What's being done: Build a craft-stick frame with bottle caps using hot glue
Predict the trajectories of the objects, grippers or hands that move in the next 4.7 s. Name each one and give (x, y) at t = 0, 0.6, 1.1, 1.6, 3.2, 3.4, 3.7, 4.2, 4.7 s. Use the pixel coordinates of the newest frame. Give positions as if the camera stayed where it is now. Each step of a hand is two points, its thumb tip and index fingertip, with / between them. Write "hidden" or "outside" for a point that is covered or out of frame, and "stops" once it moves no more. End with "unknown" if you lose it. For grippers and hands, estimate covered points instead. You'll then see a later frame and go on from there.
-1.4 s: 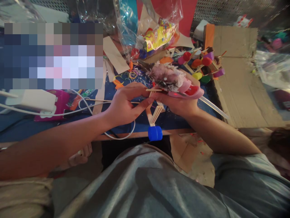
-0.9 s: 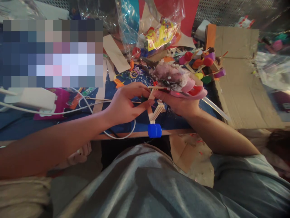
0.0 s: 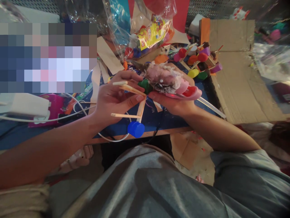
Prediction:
craft-stick frame with blue and green bottle caps: (137, 108) (140, 112) (146, 116) (150, 112) (161, 115) (163, 117) (164, 119) (155, 105) (149, 99)
pink hot glue gun: (173, 83) (171, 94) (170, 94) (174, 82) hidden hidden (170, 75) (182, 62) (177, 66)
left hand: (145, 99)/(144, 93) (153, 110)/(147, 103) (152, 105)/(146, 101) (151, 103)/(150, 97) (156, 113)/(153, 110) (157, 114)/(153, 111) (157, 122)/(155, 117) (153, 108)/(150, 98) (150, 102)/(144, 88)
right hand: (147, 99)/(147, 81) (145, 110)/(152, 96) (144, 108)/(156, 98) (142, 103)/(146, 90) unknown

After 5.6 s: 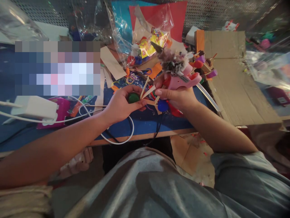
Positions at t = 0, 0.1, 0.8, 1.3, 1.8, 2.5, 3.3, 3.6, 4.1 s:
craft-stick frame with blue and green bottle caps: (150, 101) (150, 100) (150, 99) (147, 100) (151, 113) (149, 112) (148, 113) (138, 100) (126, 89)
pink hot glue gun: (179, 73) (178, 73) (192, 67) (196, 58) (183, 72) (178, 79) (172, 81) (177, 71) (177, 61)
short thin wooden stick: (149, 91) (149, 92) (154, 87) (171, 66) (163, 71) (152, 79) (150, 80) (150, 80) (149, 88)
left hand: (153, 102)/(143, 95) (153, 102)/(144, 96) (151, 99)/(142, 93) (141, 91)/(136, 91) (150, 101)/(144, 102) (156, 105)/(148, 107) (154, 103)/(151, 110) (145, 91)/(143, 103) (132, 85)/(132, 94)
right hand: (154, 93)/(162, 84) (153, 94)/(161, 85) (160, 87)/(173, 75) (168, 67)/(180, 67) (156, 92)/(153, 83) (149, 95)/(152, 92) (146, 99)/(153, 92) (156, 84)/(161, 79) (157, 87)/(164, 68)

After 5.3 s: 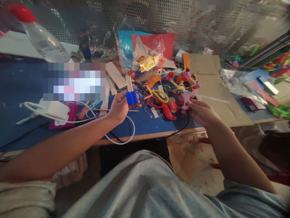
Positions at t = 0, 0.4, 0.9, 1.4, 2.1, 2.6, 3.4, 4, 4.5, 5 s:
craft-stick frame with blue and green bottle caps: (130, 93) (129, 91) (133, 94) (137, 102) (136, 105) (136, 104) (134, 102) (135, 103) (138, 112) (137, 114)
red and black utility knife: (167, 111) (167, 111) (166, 109) (191, 87) (157, 80) (155, 81) (160, 77) (164, 70) (151, 79) (151, 81)
left hand: (137, 91)/(132, 98) (136, 90)/(129, 99) (136, 90)/(131, 97) (140, 95)/(136, 98) (142, 94)/(136, 101) (141, 92)/(137, 99) (136, 89)/(135, 98) (140, 91)/(136, 98) (149, 107)/(142, 101) (145, 104)/(142, 106)
right hand: (185, 102)/(184, 102) (181, 108)/(183, 111) (164, 113)/(166, 108) (194, 91)/(191, 86) (157, 88)/(153, 85) (153, 99)/(150, 83) (153, 96)/(153, 80) (158, 93)/(155, 74) (147, 86)/(144, 86) (146, 87)/(144, 89)

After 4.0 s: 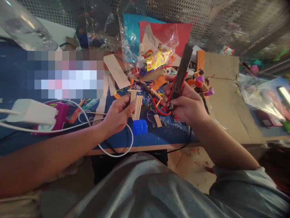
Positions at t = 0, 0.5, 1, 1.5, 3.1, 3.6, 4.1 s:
craft-stick frame with blue and green bottle caps: (137, 113) (140, 122) (139, 125) (134, 112) (143, 131) stops
red and black utility knife: (180, 76) (161, 86) (162, 90) (167, 87) hidden hidden (173, 113)
left hand: (146, 101)/(139, 106) (154, 119)/(145, 108) (150, 114)/(146, 115) (147, 106)/(140, 98) (146, 115)/(150, 115) (146, 112)/(150, 116) (145, 112)/(149, 115)
right hand: (167, 104)/(166, 78) (155, 95)/(151, 92) (155, 99)/(150, 96) (164, 91)/(160, 83) unknown

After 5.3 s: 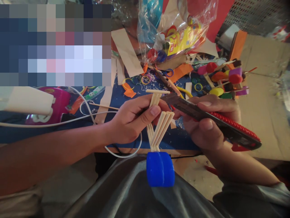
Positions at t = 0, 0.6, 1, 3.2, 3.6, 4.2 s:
red and black utility knife: hidden hidden (205, 114) hidden (209, 121) (209, 121)
left hand: (166, 111)/(166, 117) (165, 116)/(167, 119) (162, 113)/(168, 117) (161, 111)/(167, 116) (159, 112)/(168, 116) (163, 113)/(167, 119)

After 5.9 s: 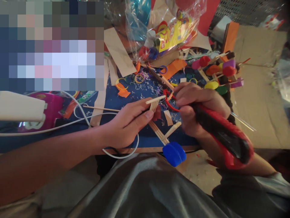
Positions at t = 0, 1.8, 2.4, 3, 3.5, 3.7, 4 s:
craft-stick frame with blue and green bottle caps: (163, 132) (173, 136) (166, 139) (165, 136) stops
red and black utility knife: hidden (236, 105) (226, 107) (221, 107) stops
left hand: (160, 113)/(156, 122) (166, 120)/(164, 122) (163, 114)/(163, 123) (163, 116)/(163, 121) (161, 111)/(161, 118) (159, 112)/(160, 118) (159, 113)/(158, 121)

